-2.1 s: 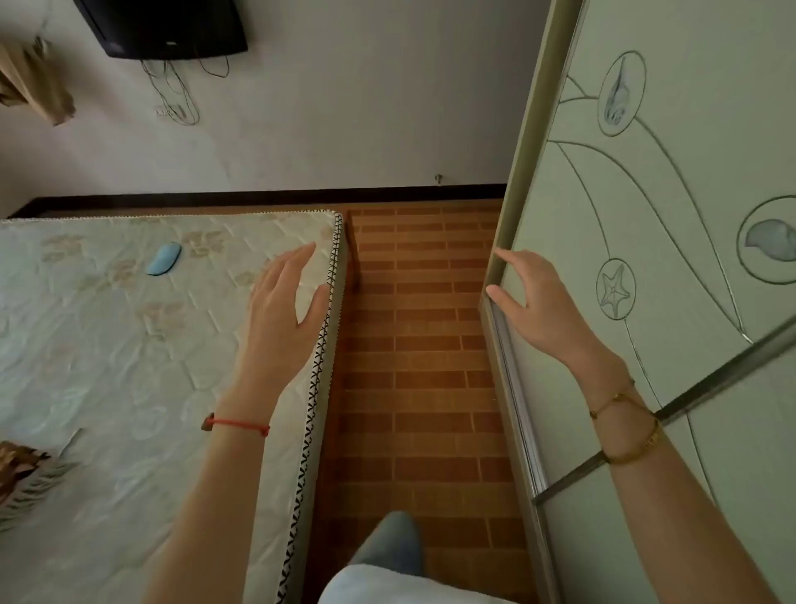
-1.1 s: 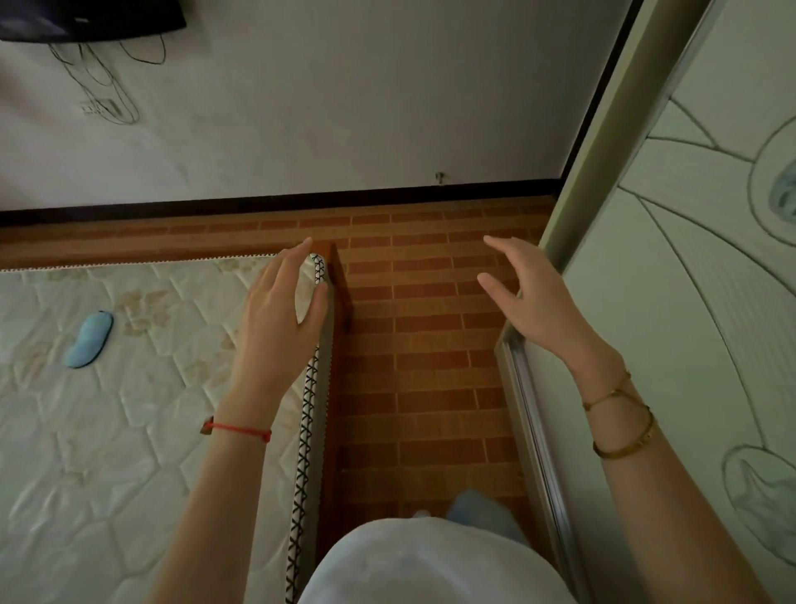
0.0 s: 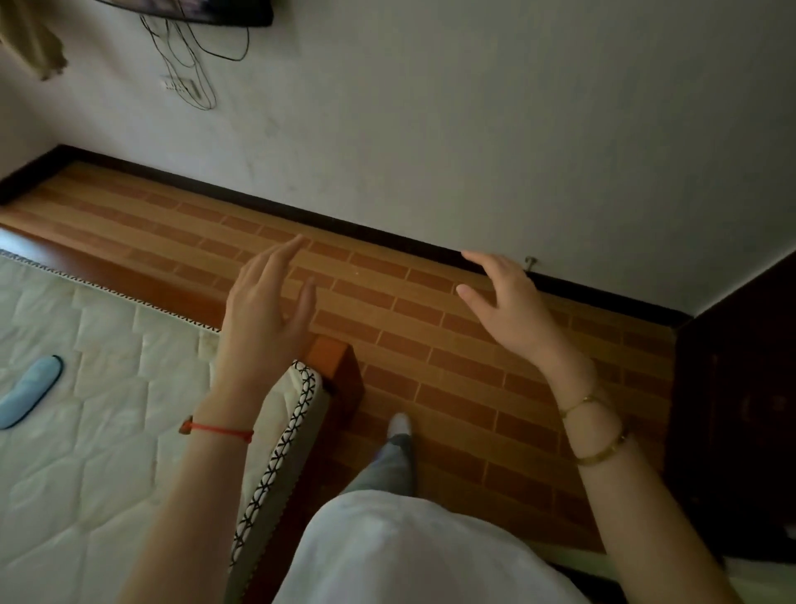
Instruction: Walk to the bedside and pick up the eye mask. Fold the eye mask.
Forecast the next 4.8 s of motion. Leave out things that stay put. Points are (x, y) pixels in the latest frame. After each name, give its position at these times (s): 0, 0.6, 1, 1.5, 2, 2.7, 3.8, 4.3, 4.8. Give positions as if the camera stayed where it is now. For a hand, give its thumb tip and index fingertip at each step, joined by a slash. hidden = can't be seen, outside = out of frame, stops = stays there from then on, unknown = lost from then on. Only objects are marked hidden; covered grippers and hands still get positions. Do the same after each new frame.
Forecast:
blue eye mask with black backing: (29, 391) (29, 391) (29, 391) (29, 391) (29, 391) (29, 391) (29, 391) (23, 388) (27, 368)
left hand: (310, 281)/(301, 239) (225, 160)/(205, 140) (166, 158)/(137, 145) (136, 153)/(100, 152) (121, 152)/(86, 156) outside (30, 369)/(38, 383) (25, 378)/(35, 380) (29, 374)/(39, 373)
right hand: (460, 283)/(463, 250) (314, 138)/(306, 122) (233, 130)/(214, 116) (169, 122)/(144, 119) (122, 123)/(95, 123) outside outside outside/(10, 376) (10, 363)/(2, 358)

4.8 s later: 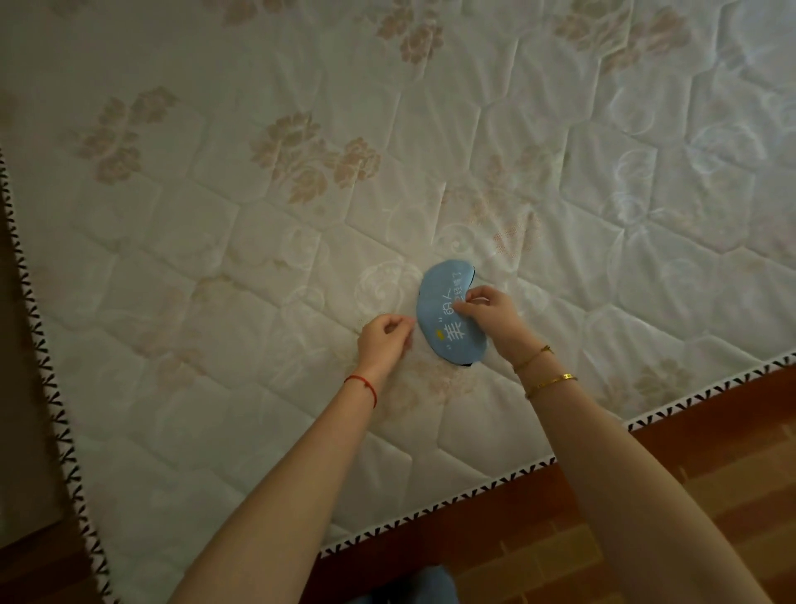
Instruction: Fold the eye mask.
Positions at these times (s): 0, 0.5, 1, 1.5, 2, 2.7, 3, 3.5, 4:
blue eye mask with black backing: (449, 311) (400, 359) (392, 400) (391, 403) (382, 407) (374, 409) (388, 406) (401, 406) (403, 404)
left hand: (410, 320)/(413, 327) (346, 372)/(360, 372) (331, 412)/(339, 409) (343, 402)/(336, 399) (327, 418)/(319, 414) (324, 421)/(318, 418) (371, 433)/(370, 422) (374, 422)/(369, 404) (388, 417)/(376, 403)
right hand: (453, 306)/(464, 302) (404, 389)/(404, 390) (400, 435)/(398, 423) (412, 422)/(422, 399) (349, 441)/(361, 401) (369, 438)/(369, 411) (390, 422)/(377, 417) (420, 410)/(431, 406) (421, 404)/(431, 405)

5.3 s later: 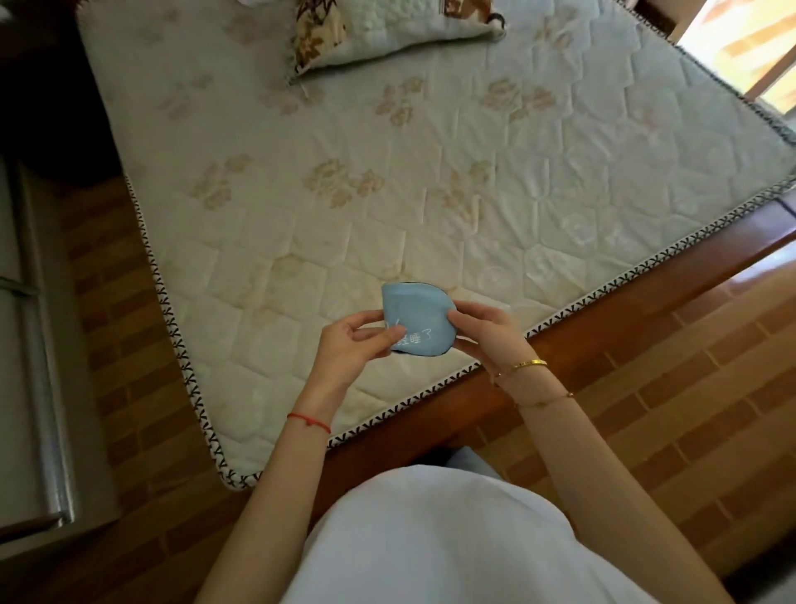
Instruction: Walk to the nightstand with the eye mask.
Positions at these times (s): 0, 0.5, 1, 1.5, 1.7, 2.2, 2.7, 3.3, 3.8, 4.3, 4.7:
blue eye mask with black backing: (418, 319) (448, 348) (478, 451) outside outside outside outside outside outside outside outside
left hand: (405, 328)/(393, 312) (430, 361)/(419, 337) (447, 461)/(455, 432) outside/(501, 569) outside outside outside outside outside outside outside
right hand: (446, 314)/(439, 306) (483, 347)/(474, 332) (516, 468)/(517, 441) outside outside outside outside outside outside outside outside

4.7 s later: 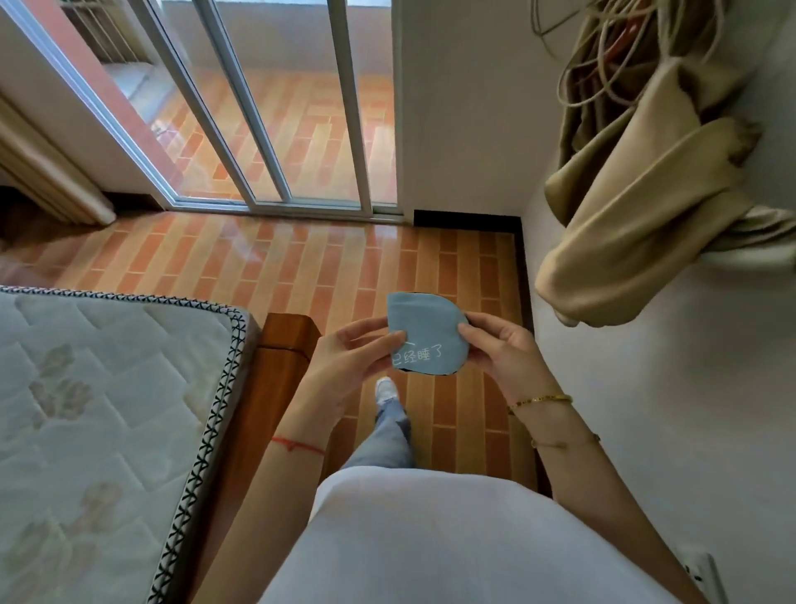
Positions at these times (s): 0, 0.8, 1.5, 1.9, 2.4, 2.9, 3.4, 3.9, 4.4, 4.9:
blue eye mask with black backing: (427, 334) (335, 118) (266, 47) (225, 42) (143, 38) (65, 21) outside outside outside outside
left hand: (403, 337)/(397, 322) (318, 118)/(314, 115) (256, 49)/(245, 47) (217, 45)/(206, 44) (133, 38)/(127, 47) (54, 19)/(50, 31) outside outside outside outside
right hand: (458, 326)/(453, 313) (355, 112)/(352, 105) (277, 40)/(273, 36) (233, 36)/(226, 31) (150, 29)/(143, 27) (71, 12)/(63, 13) outside outside outside outside

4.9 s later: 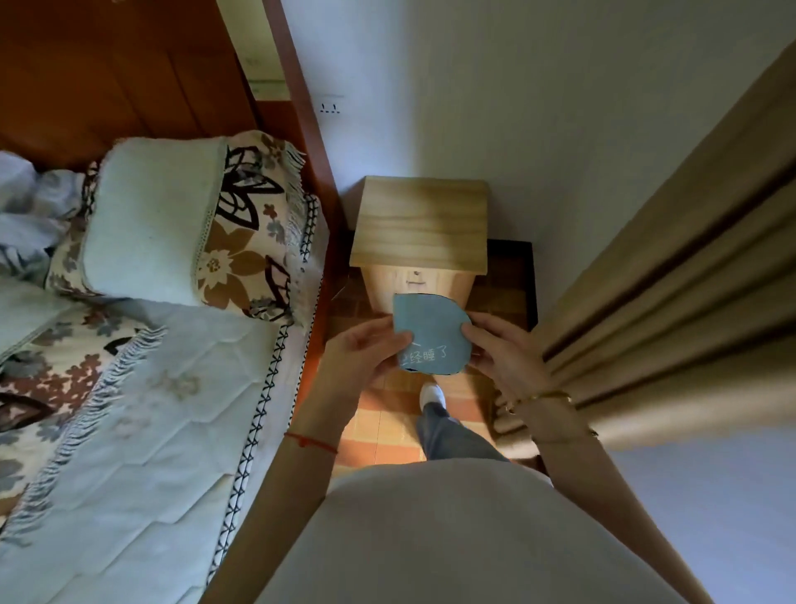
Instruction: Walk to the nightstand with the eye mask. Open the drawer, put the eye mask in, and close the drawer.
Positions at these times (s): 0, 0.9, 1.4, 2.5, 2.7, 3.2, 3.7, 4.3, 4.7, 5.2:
blue eye mask with black backing: (432, 334) (428, 229) (414, 286) (422, 306) (425, 308) (427, 309) (422, 313) (419, 318) (419, 315) (413, 296)
light wooden drawer with lock and metal handle: (417, 281) (417, 281) (417, 281) (417, 281) (417, 281) (414, 288) (410, 307) (407, 326) stops
left hand: (408, 339)/(404, 325) (412, 235)/(412, 236) (404, 289)/(404, 285) (407, 289)/(411, 292) (409, 286)/(416, 289) (408, 293)/(414, 294) (406, 312)/(409, 314) (403, 334)/(406, 332) (396, 324)/(402, 326) (406, 297)/(405, 294)
right hand: (462, 328)/(456, 317) (448, 236)/(449, 224) (430, 289)/(428, 281) (436, 307)/(435, 302) (438, 308)/(439, 304) (440, 310)/(441, 306) (436, 313)/(434, 309) (433, 317)/(432, 312) (431, 313)/(432, 309) (427, 293)/(426, 289)

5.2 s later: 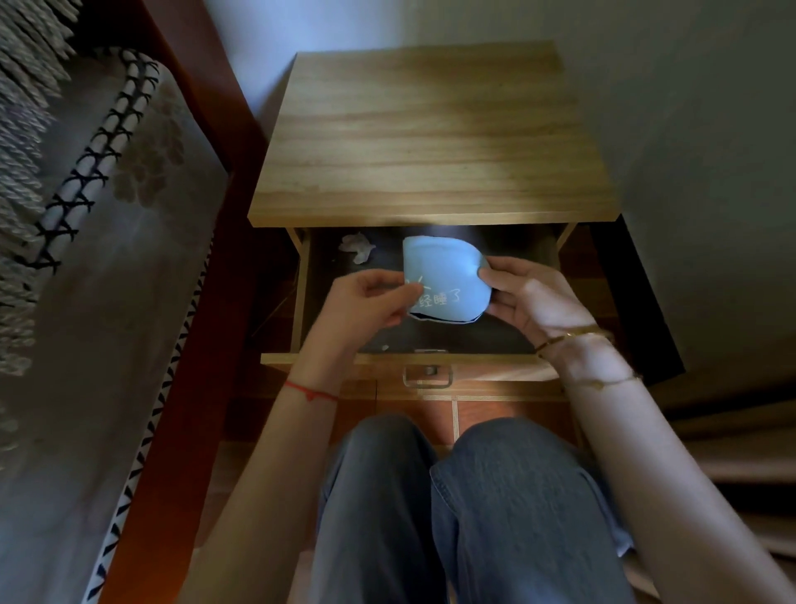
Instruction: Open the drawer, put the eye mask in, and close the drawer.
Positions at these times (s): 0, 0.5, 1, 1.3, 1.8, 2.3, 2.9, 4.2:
blue eye mask with black backing: (445, 279) (431, 296) (430, 305) (431, 310) (431, 310) (431, 310) (431, 310) hidden
light wooden drawer with lock and metal handle: (429, 370) (429, 370) (429, 370) (429, 370) (429, 370) (430, 372) (430, 363) (429, 260)
left hand: (419, 286)/(415, 280) (413, 306)/(404, 299) (408, 325)/(400, 311) (400, 303)/(394, 294) (378, 353)/(369, 333) (378, 374)/(372, 375) (370, 361)/(368, 361) (414, 312)/(386, 246)
right hand: (478, 272)/(472, 261) (453, 299)/(453, 287) (456, 300)/(463, 286) (480, 294)/(480, 288) (498, 332)/(512, 326) (506, 370)/(523, 381) (510, 350)/(525, 363) (467, 292)/(498, 237)

